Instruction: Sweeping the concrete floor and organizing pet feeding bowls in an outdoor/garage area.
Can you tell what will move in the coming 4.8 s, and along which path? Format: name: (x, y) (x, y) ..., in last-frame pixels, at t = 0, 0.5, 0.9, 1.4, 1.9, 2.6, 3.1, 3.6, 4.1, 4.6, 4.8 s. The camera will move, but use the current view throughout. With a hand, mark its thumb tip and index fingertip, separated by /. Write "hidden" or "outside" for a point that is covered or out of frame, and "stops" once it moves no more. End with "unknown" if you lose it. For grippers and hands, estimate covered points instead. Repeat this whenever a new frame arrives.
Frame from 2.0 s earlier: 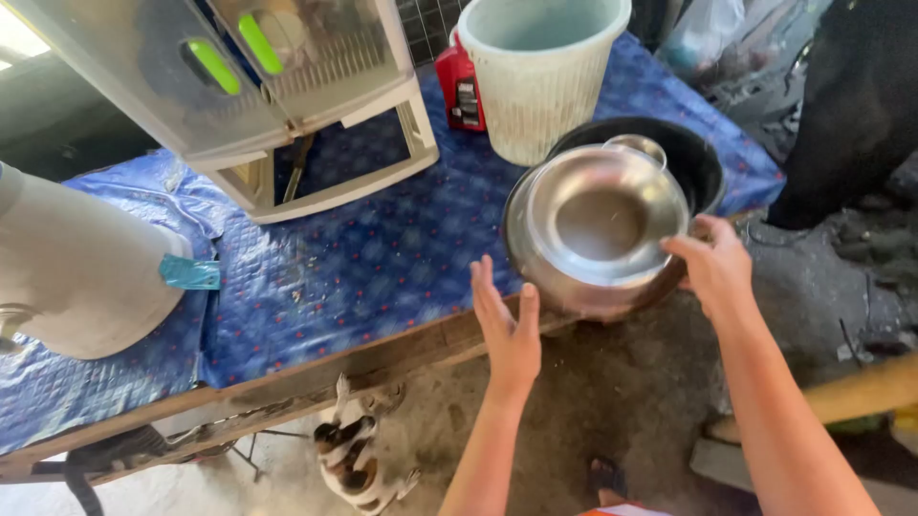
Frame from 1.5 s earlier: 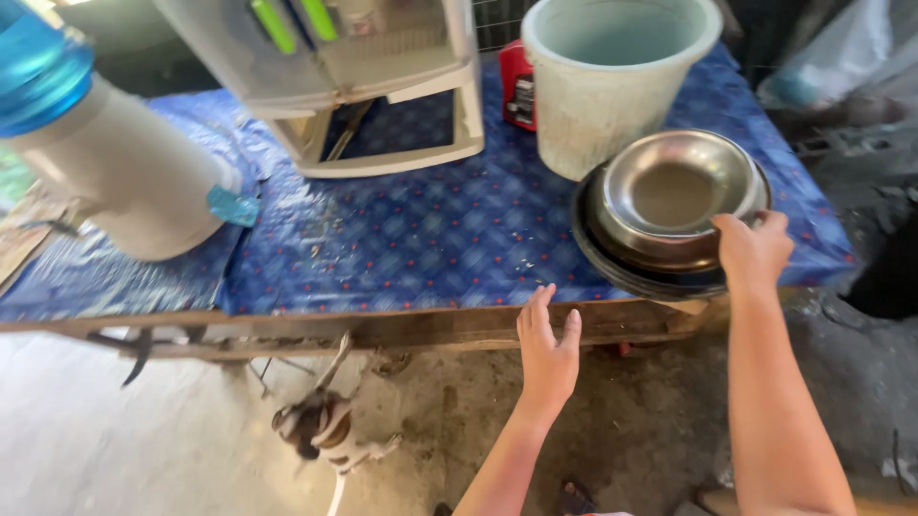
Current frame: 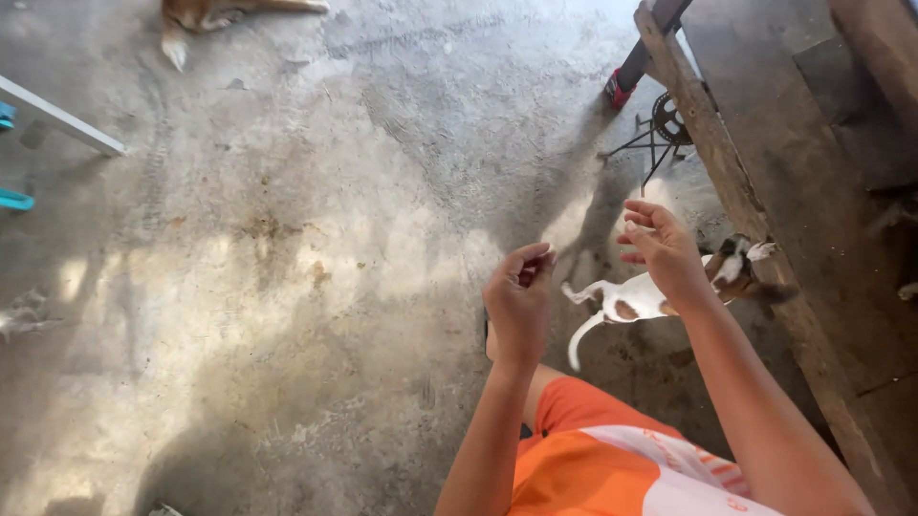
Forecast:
left hand: (549, 255)/(547, 248) (512, 120)/(526, 135) (477, 42)/(486, 49) outside outside outside outside/(752, 9) (797, 38)/(795, 50) (793, 91)/(793, 102) (862, 161)/(898, 162) (886, 205)/outside
right hand: (631, 228)/(628, 205) (557, 104)/(550, 98) (547, 76)/(546, 76) (530, 9)/(529, 17) outside (666, 22)/(669, 31) (740, 56)/(741, 68) (769, 98)/(771, 109) (769, 143)/(772, 154) (833, 219)/(834, 235) (860, 255)/(863, 276)

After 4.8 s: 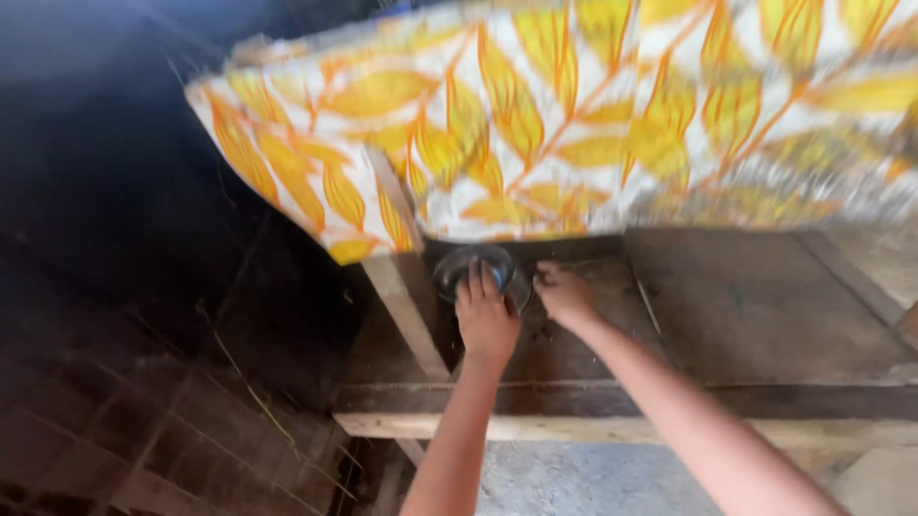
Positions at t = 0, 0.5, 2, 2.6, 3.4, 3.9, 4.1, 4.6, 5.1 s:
stainless steel pet bowl with food specks: (479, 278) (502, 242) (503, 405) outside outside outside outside (833, 286) (832, 144)
left hand: (508, 296)/(484, 265) (512, 237)/(495, 233) (502, 475)/(511, 455) outside outside outside outside/(810, 451) (787, 309)/(723, 287) (799, 167)/(730, 166)
right hand: (536, 279)/(542, 265) (549, 210)/(559, 203) (563, 385)/(566, 390) outside outside outside outside (877, 258)/(893, 241) (841, 150)/(841, 125)

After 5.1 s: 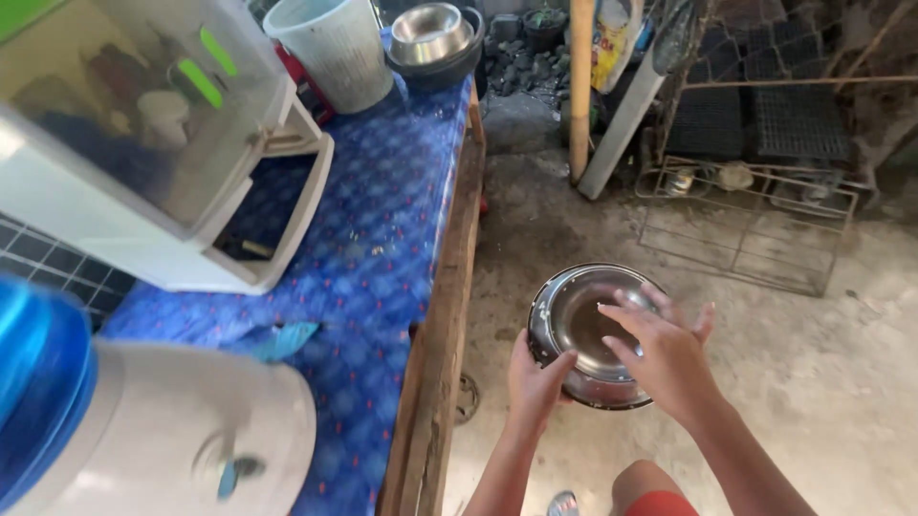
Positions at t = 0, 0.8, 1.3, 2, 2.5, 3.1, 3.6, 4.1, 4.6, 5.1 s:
stainless steel pet bowl with food specks: (600, 334) (515, 98) (476, 106) (458, 101) (439, 117) hidden hidden hidden hidden hidden
left hand: (573, 352)/(529, 326) (499, 128)/(462, 136) (463, 135)/(427, 155) (437, 129)/(414, 138) (501, 123)/(497, 118) (770, 165)/(773, 164) outside outside outside outside
right hand: (610, 340)/(610, 311) (550, 104)/(574, 71) (504, 96)/(519, 75) (500, 91)/(508, 90) (505, 157)/(491, 108) (829, 160)/(819, 160) outside outside outside unknown

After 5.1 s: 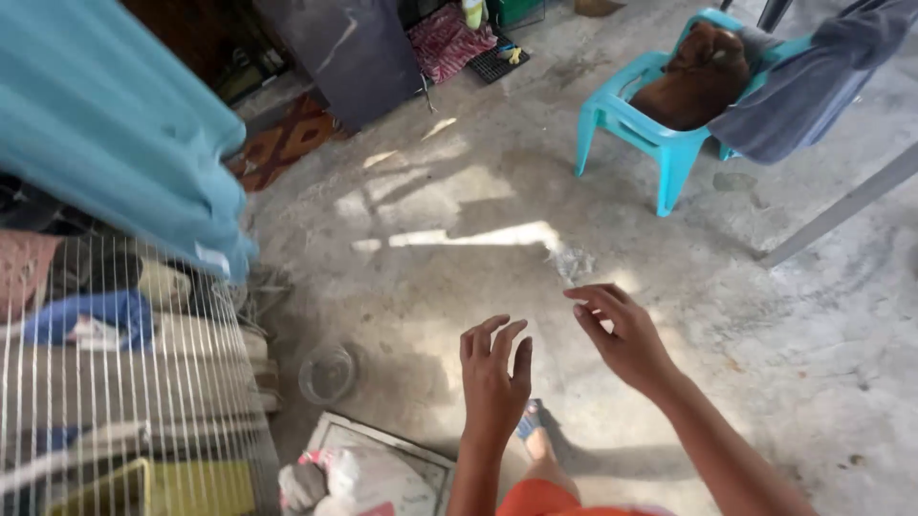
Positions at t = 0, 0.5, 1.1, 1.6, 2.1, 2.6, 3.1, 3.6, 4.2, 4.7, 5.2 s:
grass broom with teal handle: hidden outside outside outside outside outside outside outside outside outside (663, 82)
left hand: (527, 342)/(522, 324) (471, 166)/(470, 152) (461, 45)/(461, 34) outside outside outside outside outside outside outside outside
right hand: (577, 309)/(566, 292) (505, 156)/(497, 145) (484, 40)/(481, 35) outside outside outside outside outside outside outside (666, 21)/(666, 19)

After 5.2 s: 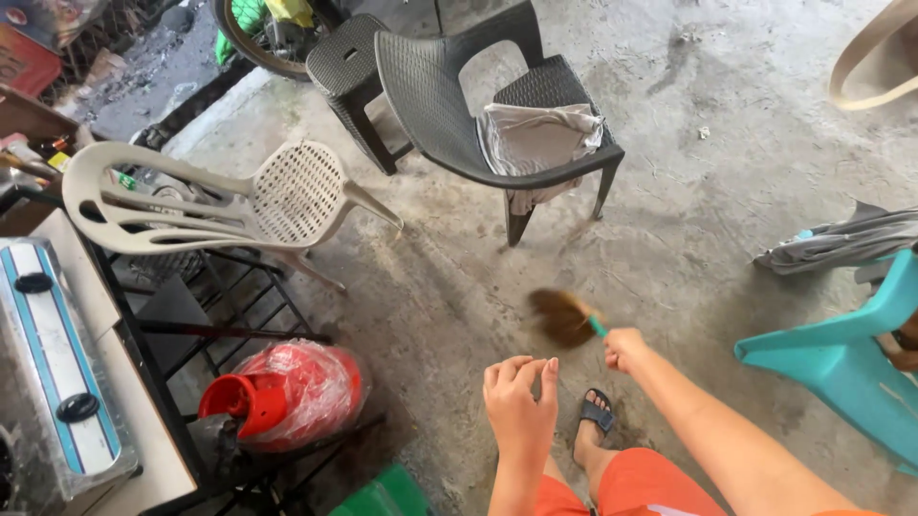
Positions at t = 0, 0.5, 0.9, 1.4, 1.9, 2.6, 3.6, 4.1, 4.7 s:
grass broom with teal handle: (592, 322) (604, 230) (639, 249) (623, 183) (646, 98) (645, 67) (568, 18) (536, 19) (496, 36)
left hand: (552, 363)/(543, 365) (556, 160)/(553, 156) (567, 76)/(567, 73) (588, 19)/(589, 20) outside outside outside outside outside
right hand: (603, 340)/(607, 340) (603, 228)/(605, 233) (601, 224)/(602, 224) (634, 141)/(631, 142) (626, 86)/(619, 89) (647, 48)/(646, 52) outside outside outside

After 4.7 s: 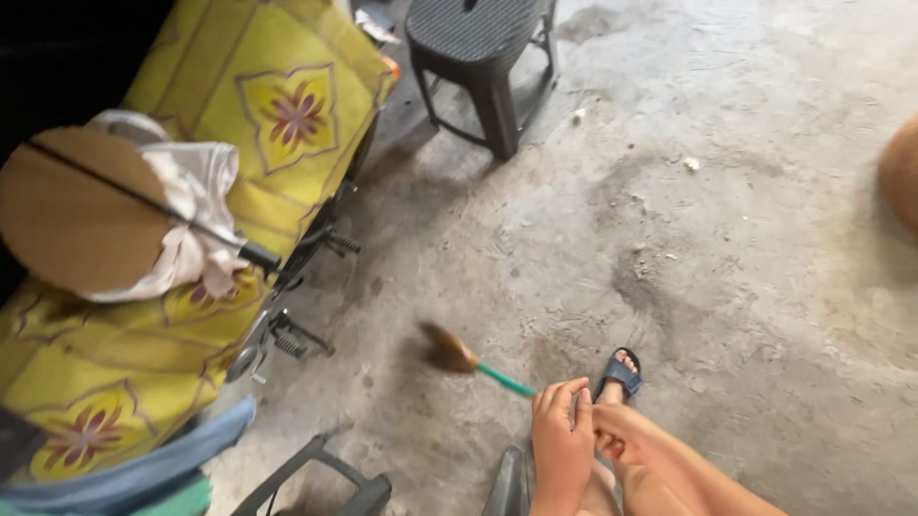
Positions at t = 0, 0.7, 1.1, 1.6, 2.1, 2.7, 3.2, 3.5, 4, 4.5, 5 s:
grass broom with teal handle: (483, 370) (592, 230) (506, 272) (539, 100) (524, 54) outside outside outside outside (363, 6) outside
dark woven-pattern plastic stool: (480, 54) (480, 54) (480, 54) (480, 54) (480, 54) (480, 54) (480, 54) (446, 123) (464, 144) (475, 212) (460, 209)
left hand: (584, 393)/(584, 385) (624, 333)/(626, 325) (588, 266)/(593, 259) (518, 107)/(521, 106) outside outside (463, 8)/(432, 12) (437, 6)/(408, 12) (445, 30)/(418, 45) (433, 71)/(412, 92) (428, 81)/(406, 99)
right hand: (598, 426)/(597, 416) (631, 350)/(634, 332) (543, 313)/(545, 315) (570, 190)/(574, 193) (582, 101)/(577, 103) outside outside outside outside outside outside

